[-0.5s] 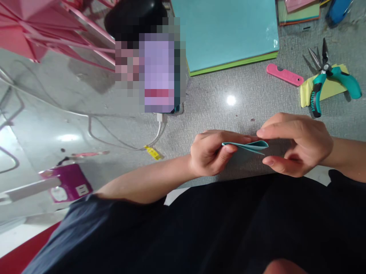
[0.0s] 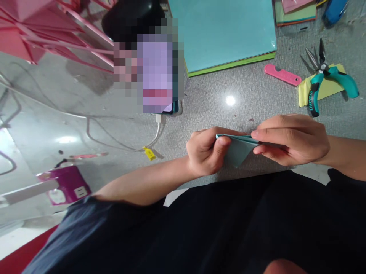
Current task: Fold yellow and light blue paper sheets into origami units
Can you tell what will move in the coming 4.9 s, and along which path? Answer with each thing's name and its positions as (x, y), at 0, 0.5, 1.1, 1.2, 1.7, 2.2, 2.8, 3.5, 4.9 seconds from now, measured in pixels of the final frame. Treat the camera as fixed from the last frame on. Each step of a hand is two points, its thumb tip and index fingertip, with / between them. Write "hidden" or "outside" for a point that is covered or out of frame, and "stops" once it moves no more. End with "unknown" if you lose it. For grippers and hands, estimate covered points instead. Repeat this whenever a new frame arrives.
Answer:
folded light blue paper: (238, 147) (237, 147) (236, 143) (236, 143) (237, 142) (237, 143) (235, 141) (243, 134) (253, 147)
left hand: (232, 141)/(250, 137) (232, 139)/(243, 139) (240, 148)/(247, 142) (239, 147)/(246, 142) (236, 141)/(243, 140) (235, 139)/(239, 139) (236, 139)/(239, 139) (226, 135)/(239, 127) (237, 164)/(265, 136)
right hand: (253, 149)/(250, 142) (253, 146)/(246, 144) (252, 142)/(253, 147) (252, 140)/(254, 148) (255, 137)/(259, 145) (252, 137)/(253, 146) (248, 146)/(246, 150) (259, 129)/(262, 136) (248, 163)/(259, 152)

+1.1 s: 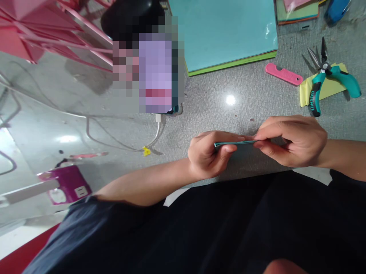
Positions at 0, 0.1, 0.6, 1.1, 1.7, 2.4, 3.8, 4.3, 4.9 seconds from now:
folded light blue paper: (237, 144) (237, 143) (238, 142) (237, 143) (236, 141) (244, 134) (254, 148) (258, 164) (258, 168)
left hand: (240, 149)/(248, 143) (239, 148)/(247, 142) (237, 142)/(244, 141) (236, 139)/(240, 139) (236, 139)/(240, 139) (227, 136)/(240, 128) (238, 165)/(265, 137) (253, 163)/(261, 140) (250, 161)/(258, 145)
right hand: (253, 142)/(254, 147) (253, 141)/(255, 148) (256, 138)/(259, 145) (253, 138)/(254, 146) (248, 146)/(247, 151) (260, 130)/(263, 136) (249, 164)/(259, 153) (249, 152)/(259, 141) (248, 144)/(255, 141)

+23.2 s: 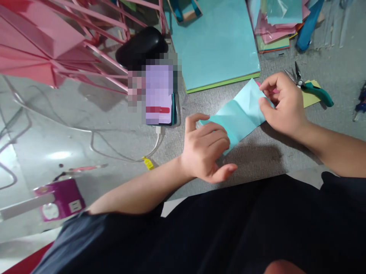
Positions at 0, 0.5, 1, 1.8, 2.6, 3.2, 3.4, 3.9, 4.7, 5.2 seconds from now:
folded light blue paper: (237, 116) (225, 112) (228, 115) (222, 109) (222, 109) (222, 112) (217, 117) (217, 116) (214, 111) (216, 114)
left hand: (236, 159)/(224, 151) (225, 140)/(235, 131) (232, 142)/(229, 139) (229, 132)/(233, 129) (229, 132)/(233, 129) (228, 134)/(234, 130) (229, 134)/(227, 132) (228, 134)/(234, 132) (232, 140)/(238, 131) (234, 140)/(237, 132)
right hand: (253, 97)/(258, 92) (253, 114)/(249, 93) (243, 120)/(243, 94) (250, 117)/(249, 94) (252, 117)/(253, 91) (246, 128)/(251, 116) (246, 139)/(250, 123) (244, 121)/(256, 126) (246, 122)/(254, 124) (249, 118)/(252, 127)

